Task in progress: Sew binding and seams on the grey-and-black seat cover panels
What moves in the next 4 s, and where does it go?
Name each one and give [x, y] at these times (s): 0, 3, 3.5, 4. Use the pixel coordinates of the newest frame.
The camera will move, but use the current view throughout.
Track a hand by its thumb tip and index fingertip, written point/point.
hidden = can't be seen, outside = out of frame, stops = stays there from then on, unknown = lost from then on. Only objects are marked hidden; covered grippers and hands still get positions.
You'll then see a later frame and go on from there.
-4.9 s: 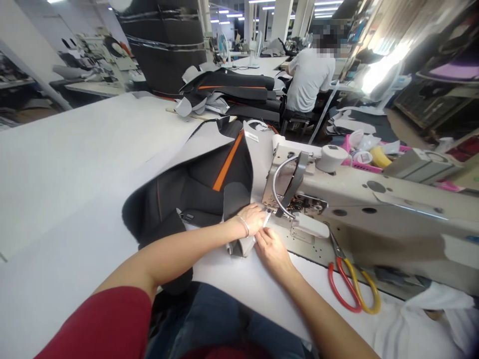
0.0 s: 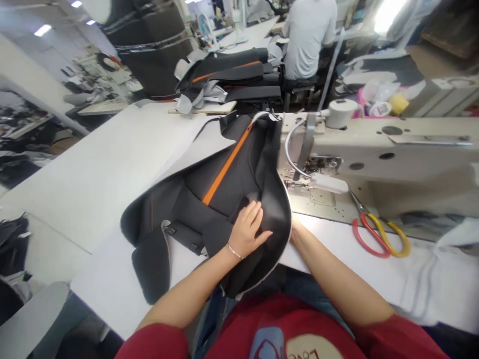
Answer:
grey-and-black seat cover with orange stripe: [213, 199] [155, 205] stops
long black panel with grey backing: hidden outside [160, 324] [231, 251]
left hand: [269, 235]/[266, 215] [98, 346]/[104, 344] unknown

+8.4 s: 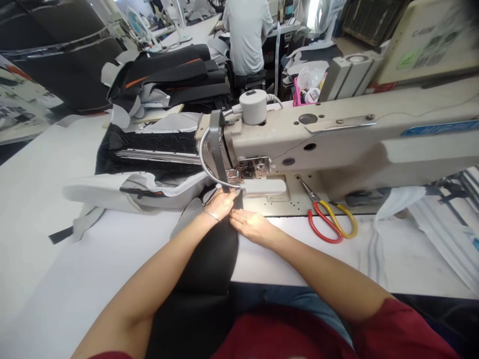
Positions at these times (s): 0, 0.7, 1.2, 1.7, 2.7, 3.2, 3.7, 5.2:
grey-and-black seat cover with orange stripe: [146, 170] [149, 169] [145, 170] [143, 170] [146, 168] [147, 168] [150, 165] [147, 157]
long black panel with grey backing: [201, 274] [200, 272] [202, 274] [202, 281] [196, 288] [183, 297] [188, 292] [202, 289]
left hand: [231, 199]/[238, 196] [235, 200]/[241, 197] [237, 198]/[240, 197] [234, 201]/[237, 202] [241, 202]/[241, 201] [223, 212]/[229, 213] [235, 208]/[239, 208] [230, 210]/[237, 211]
right hand: [237, 225]/[229, 222] [238, 225]/[229, 222] [239, 224]/[231, 222] [238, 225]/[232, 220] [240, 221]/[232, 217] [230, 252]/[221, 242] [231, 232]/[225, 229] [233, 236]/[225, 231]

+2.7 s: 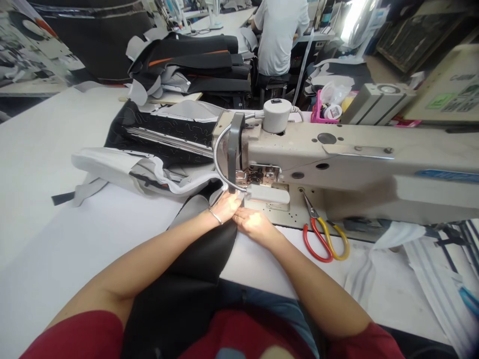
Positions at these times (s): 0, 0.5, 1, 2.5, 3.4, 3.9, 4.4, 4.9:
grey-and-black seat cover with orange stripe: [157, 152] [158, 153] [162, 150] [161, 142] [144, 138] [141, 137] [143, 140] [152, 139]
long black panel with grey backing: [183, 277] [169, 282] [174, 279] [189, 279] [200, 254] [205, 249] [204, 249] [193, 274]
left hand: [241, 202]/[241, 202] [222, 209]/[228, 211] [234, 207]/[238, 209] [229, 208]/[235, 211] [200, 199]/[193, 203] unknown
right hand: [237, 221]/[230, 216] [221, 249]/[214, 237] [225, 230]/[221, 226] [227, 234]/[220, 228] [242, 210]/[238, 204] [240, 205]/[237, 203] [239, 205]/[240, 207] [236, 215]/[233, 207]

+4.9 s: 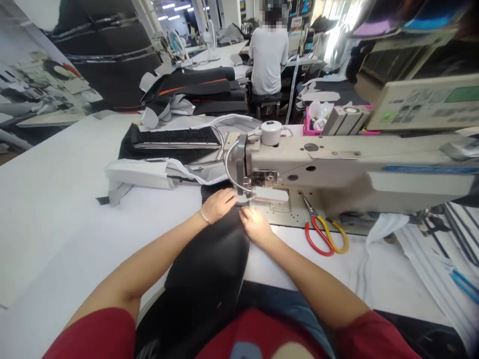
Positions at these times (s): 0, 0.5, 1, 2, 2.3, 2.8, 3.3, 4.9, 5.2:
grey-and-black seat cover with orange stripe: [171, 157] [176, 154] [176, 158] [176, 158] [175, 158] [171, 158] [166, 194] [160, 192] [151, 191]
long black panel with grey backing: [208, 274] [209, 268] [210, 267] [211, 267] [211, 270] [210, 254] [205, 286] [212, 279] [209, 286]
left hand: [231, 205]/[238, 199] [238, 196]/[237, 202] [245, 202]/[244, 205] [244, 206]/[242, 206] [247, 206]/[245, 207] [212, 182]/[216, 176] [158, 232]/[166, 237] [241, 219]/[244, 217] [242, 216]/[242, 218]
right hand: [243, 219]/[239, 212] [244, 221]/[240, 213] [244, 216]/[240, 212] [240, 224]/[237, 222] [242, 220]/[240, 222] [239, 230]/[231, 226] [241, 241]/[229, 231] [234, 229]/[232, 229] [231, 236]/[224, 234]

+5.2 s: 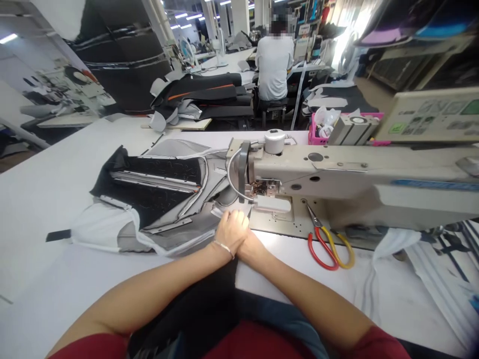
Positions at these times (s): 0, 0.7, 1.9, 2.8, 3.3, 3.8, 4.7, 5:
grey-and-black seat cover with orange stripe: [153, 194] [164, 197] [169, 192] [165, 189] [166, 187] [166, 188] [167, 180] [166, 176]
long black panel with grey backing: [206, 294] [198, 299] [209, 294] [220, 275] [222, 272] [222, 274] [220, 267] [196, 269]
left hand: [243, 223]/[242, 224] [237, 235]/[240, 231] [238, 237]/[244, 236] [247, 213]/[249, 214] [247, 211]/[247, 213] [249, 209]/[249, 210] [211, 211]/[209, 200] [205, 196]/[200, 187]
right hand: [230, 243]/[224, 240] [228, 265]/[223, 257] [228, 267]/[226, 258] [238, 226]/[232, 218] [238, 226]/[233, 217] [237, 227]/[233, 216] [256, 249]/[250, 247] [240, 251]/[234, 256]

